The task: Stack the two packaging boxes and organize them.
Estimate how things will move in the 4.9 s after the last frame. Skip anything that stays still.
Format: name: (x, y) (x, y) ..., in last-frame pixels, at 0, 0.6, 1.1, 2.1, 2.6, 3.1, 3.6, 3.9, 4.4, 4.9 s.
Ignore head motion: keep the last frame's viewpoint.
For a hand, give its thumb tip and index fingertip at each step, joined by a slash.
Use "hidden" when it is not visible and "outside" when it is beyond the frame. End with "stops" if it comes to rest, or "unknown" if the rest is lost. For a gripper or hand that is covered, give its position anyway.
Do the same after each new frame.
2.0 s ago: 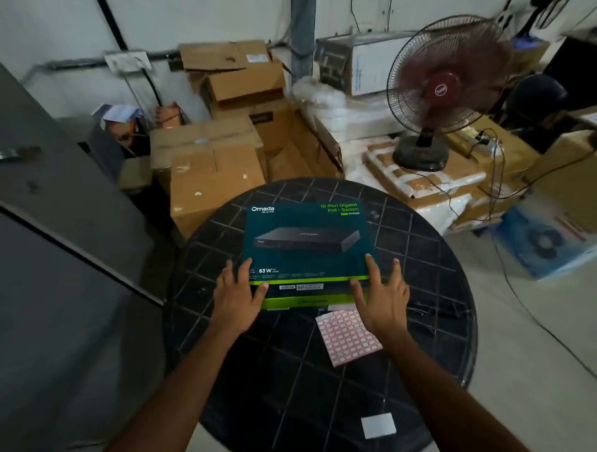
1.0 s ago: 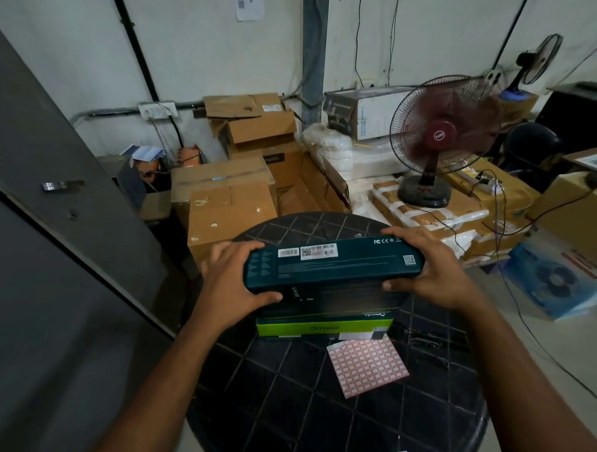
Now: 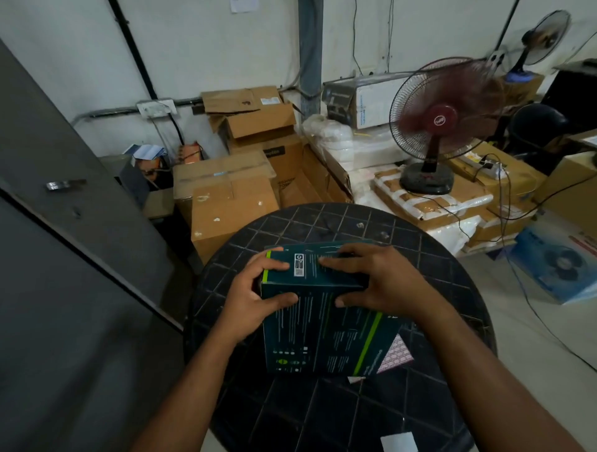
teal and green Omada switch box: (328, 312) (321, 301) (320, 299) (322, 304) (339, 305) (332, 295) (329, 291) (326, 290) (340, 300) (325, 324)
sheet of red-bordered labels: (392, 354) (392, 354) (392, 354) (392, 354) (392, 354) (374, 351) (368, 352) (386, 354) (425, 274) (341, 262)
left hand: (299, 291)/(288, 265) (275, 304)/(270, 283) (264, 303)/(265, 285) (287, 298)/(283, 288) (336, 305)/(337, 290) (305, 293)/(303, 280) (306, 287)/(304, 273) (312, 287)/(309, 272) (332, 292)/(336, 276) (276, 250)/(307, 249)
right hand: (336, 303)/(321, 257) (275, 296)/(272, 288) (271, 294)/(272, 296) (338, 300)/(338, 289) (387, 302)/(384, 293) (380, 356)/(405, 346) (386, 355)/(392, 358) (409, 362)/(409, 362) (451, 284)/(457, 277) (375, 265)/(382, 259)

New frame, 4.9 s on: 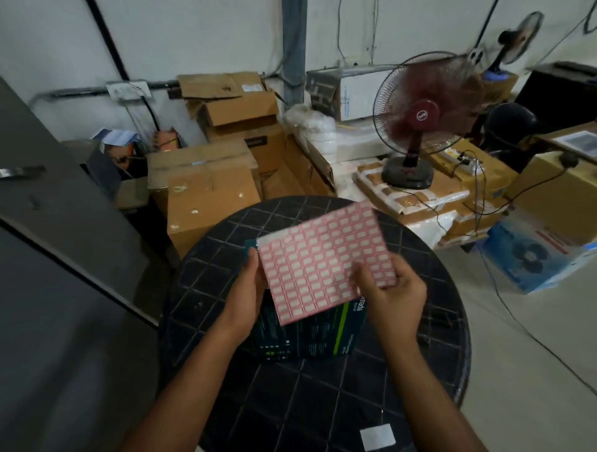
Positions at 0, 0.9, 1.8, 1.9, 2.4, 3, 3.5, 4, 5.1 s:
teal and green Omada switch box: (308, 331) (289, 264) stops
sheet of red-bordered labels: (325, 262) (299, 317) (299, 308) (297, 309) (290, 310) (293, 309) (299, 310) (294, 314) (288, 316)
left hand: (256, 249)/(289, 247) (282, 278)/(289, 277) (285, 280)/(290, 279) (283, 278)/(290, 277) (283, 276)/(292, 275) (282, 280)/(290, 276) (289, 285)/(294, 282) (288, 283)/(293, 281) (287, 274)/(292, 272)
right hand: (359, 264)/(367, 259) (307, 280)/(304, 273) (315, 276)/(312, 256) (313, 271)/(317, 252) (293, 277)/(297, 272) (314, 270)/(310, 259) (308, 277)/(307, 285) (294, 273)/(295, 278) (295, 273)/(298, 269)

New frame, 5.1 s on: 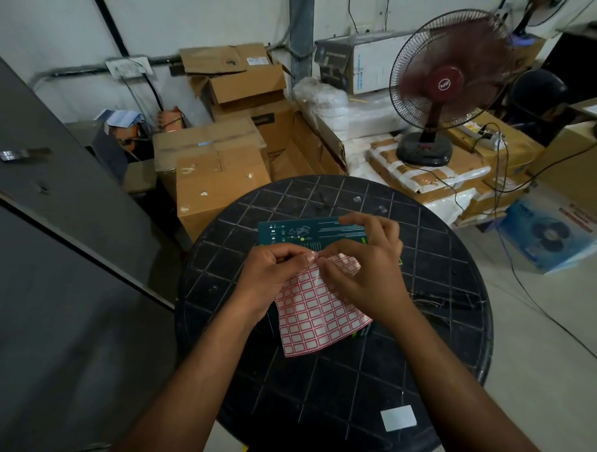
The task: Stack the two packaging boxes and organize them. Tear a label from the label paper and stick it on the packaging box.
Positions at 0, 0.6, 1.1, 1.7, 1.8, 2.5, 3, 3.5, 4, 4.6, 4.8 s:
teal and green Omada switch box: (312, 248) (312, 248) (312, 248) (312, 248) (312, 248) (312, 248) (325, 272) (340, 281) (344, 284) stops
sheet of red-bordered labels: (319, 306) (319, 309) (318, 309) (322, 305) (322, 306) (328, 305) (338, 313) (408, 343) (409, 327) (418, 326) (415, 323)
left hand: (310, 258)/(316, 256) (312, 263)/(319, 258) (312, 261)/(319, 259) (313, 258)/(319, 261) (313, 258)/(319, 259) (317, 261)/(322, 260) (334, 267)/(333, 247) (351, 288)/(342, 247) (349, 278)/(340, 247) (341, 280)/(339, 251) (343, 280)/(339, 249)
right hand: (319, 257)/(322, 253) (327, 253)/(326, 255) (324, 257)/(326, 257) (335, 254)/(338, 254) (336, 253)/(338, 254) (346, 249)/(345, 256) (379, 283)/(379, 286) (410, 309)/(411, 311) (402, 341)/(397, 319) (401, 332)/(392, 309) (402, 320)/(398, 307)

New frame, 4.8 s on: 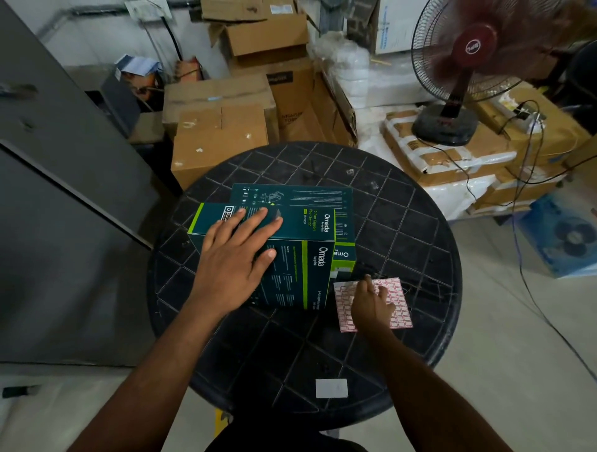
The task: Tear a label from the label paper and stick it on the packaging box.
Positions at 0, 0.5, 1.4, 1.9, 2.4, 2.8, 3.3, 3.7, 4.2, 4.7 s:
teal and green Omada switch box: (273, 253) (269, 249) (253, 253) (246, 250) (250, 247) (251, 250) (251, 251) (251, 253) stops
sheet of red-bordered labels: (372, 304) (360, 302) (294, 286) stops
small red-bordered label: hidden hidden (259, 227) (273, 227) (285, 227) (259, 227) (260, 231) (261, 226) (256, 235) (258, 235)
left hand: (270, 247)/(275, 217) (272, 251)/(271, 213) (242, 247)/(244, 229) (245, 231)/(247, 223) (245, 230)/(247, 225) (247, 234)/(247, 229) (248, 236)/(247, 231) stops
right hand: (358, 300)/(360, 286) (340, 314)/(342, 291) (264, 225)/(266, 229) (256, 242)/(257, 241) (289, 228)/(291, 229) (266, 223)/(269, 222) (272, 233)/(268, 230) (270, 225)/(268, 225) (273, 235)/(261, 232) (271, 232)/(263, 230)

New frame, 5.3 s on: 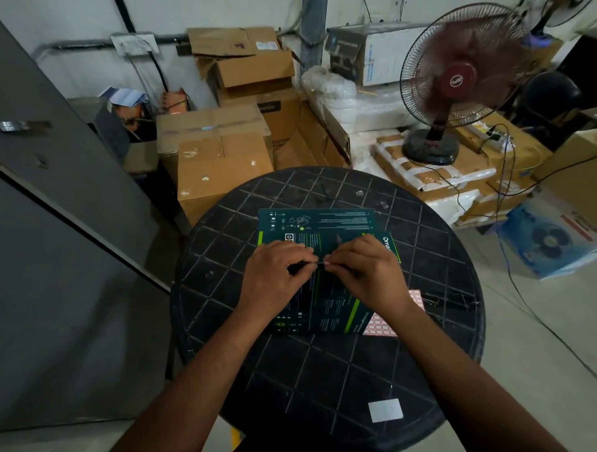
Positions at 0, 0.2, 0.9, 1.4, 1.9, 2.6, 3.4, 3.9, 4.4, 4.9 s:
teal and green Omada switch box: (322, 282) (322, 283) (319, 280) (319, 279) (325, 276) (328, 283) (308, 303) (331, 290) (339, 289) (333, 292)
left hand: (314, 266)/(316, 259) (313, 266)/(314, 261) (280, 271)/(278, 254) (268, 269)/(270, 258) (270, 262)/(268, 254) (366, 289)/(374, 229) (316, 329)/(318, 265) (300, 299)/(301, 253) (305, 278)/(302, 251) (275, 289)/(271, 263)
right hand: (328, 264)/(330, 256) (325, 265)/(328, 260) (341, 266)/(338, 258) (369, 268)/(369, 256) (383, 269)/(386, 253) (389, 281)/(398, 258) (332, 322)/(319, 279) (372, 287)/(383, 223) (328, 286)/(316, 238) (285, 284)/(280, 267)

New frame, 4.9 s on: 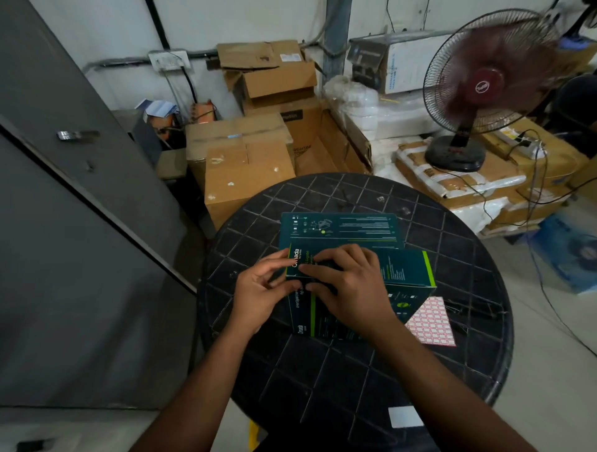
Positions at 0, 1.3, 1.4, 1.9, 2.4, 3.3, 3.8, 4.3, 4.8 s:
teal and green Omada switch box: (354, 291) (350, 285) (355, 285) (363, 287) (366, 284) (352, 273) (356, 270) (364, 274) (322, 291)
sheet of red-bordered labels: (427, 322) (427, 322) (427, 322) (427, 322) (427, 322) (433, 327) (430, 352) (442, 361) (414, 294)
left hand: (298, 287)/(295, 262) (306, 273)/(304, 271) (321, 281)/(320, 269) (360, 278)/(358, 270) (359, 279)/(359, 273) (329, 266)/(329, 260) (336, 262)/(336, 256) (355, 260)/(353, 254) (348, 234)/(356, 253)
right hand: (309, 281)/(304, 265) (388, 283)/(390, 271) (387, 280)/(389, 269) (381, 277)/(384, 273) (427, 284)/(428, 276) (417, 347)/(418, 328) (409, 364)/(416, 322) (419, 343)/(416, 335) (391, 269)/(384, 261)

